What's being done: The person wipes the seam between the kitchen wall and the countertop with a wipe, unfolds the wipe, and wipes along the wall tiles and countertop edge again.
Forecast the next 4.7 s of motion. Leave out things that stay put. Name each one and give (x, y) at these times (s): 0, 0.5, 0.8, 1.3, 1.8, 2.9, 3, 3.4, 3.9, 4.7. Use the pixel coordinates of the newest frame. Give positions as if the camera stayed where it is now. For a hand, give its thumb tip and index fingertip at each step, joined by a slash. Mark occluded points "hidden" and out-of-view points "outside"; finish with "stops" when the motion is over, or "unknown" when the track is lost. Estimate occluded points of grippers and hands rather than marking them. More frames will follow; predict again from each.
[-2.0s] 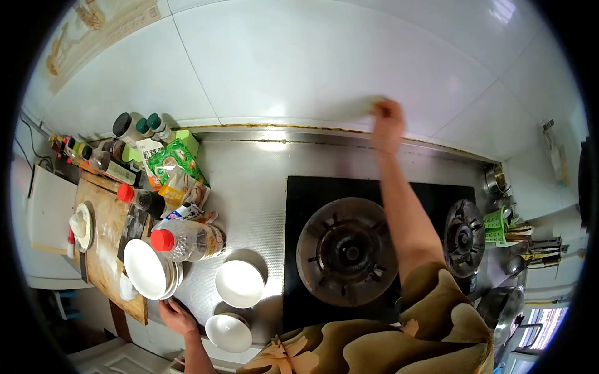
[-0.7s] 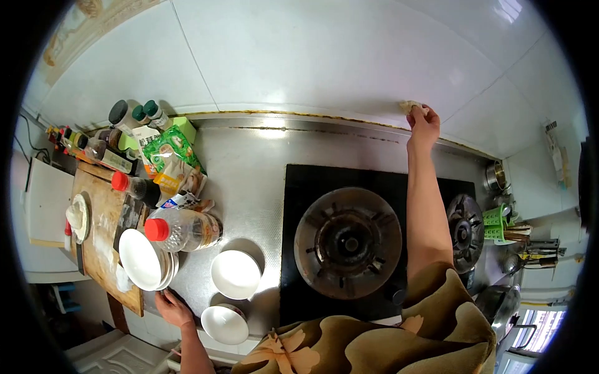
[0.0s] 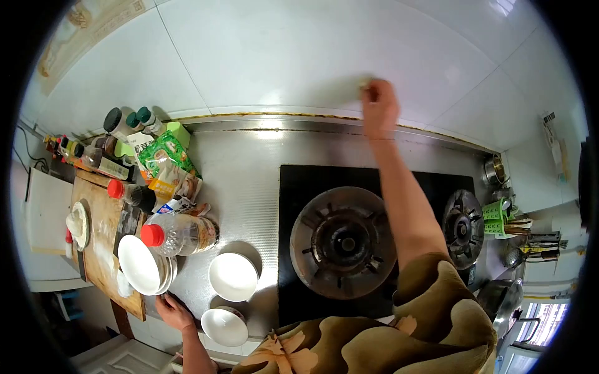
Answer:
crumpled off-white wipe: (366, 85) (327, 97) (401, 120) (313, 116) (215, 118) (222, 115) (231, 116) (379, 121) (295, 123) (385, 144)
right hand: (367, 91)/(373, 87) (335, 100)/(335, 97) (402, 122)/(404, 118) (319, 117)/(316, 115) (230, 122)/(226, 122) (235, 124)/(232, 124) (244, 125)/(242, 123) (386, 129)/(379, 124) (304, 126)/(299, 125) (381, 146)/(382, 144)

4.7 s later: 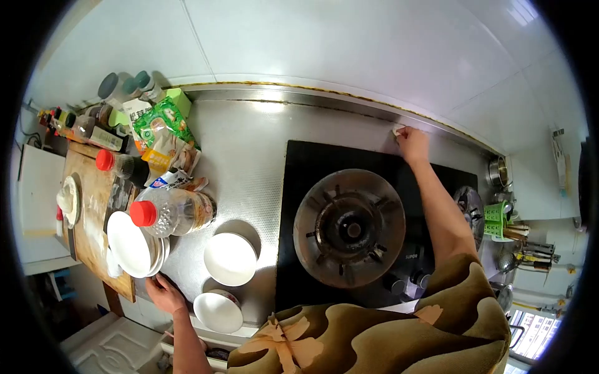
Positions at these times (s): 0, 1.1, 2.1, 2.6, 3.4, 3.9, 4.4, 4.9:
crumpled off-white wipe: (398, 130) (277, 87) (370, 103) (213, 87) (290, 94) (207, 88) (395, 109) (259, 86)
right hand: (394, 131)/(394, 129) (284, 90)/(281, 88) (380, 108)/(373, 103) (224, 90)/(222, 89) (304, 95)/(296, 92) (223, 90)/(220, 90) (398, 113)/(393, 108) (268, 89)/(265, 89)

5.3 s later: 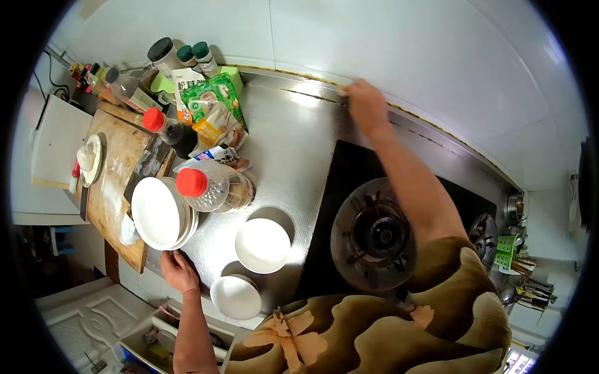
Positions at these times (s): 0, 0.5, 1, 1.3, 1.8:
crumpled off-white wipe: (343, 91) (329, 106) (348, 130) (333, 123) (406, 122)
right hand: (354, 93)/(346, 92) (337, 106)/(332, 104) (353, 123)/(348, 124) (341, 124)/(337, 121) (403, 125)/(400, 122)

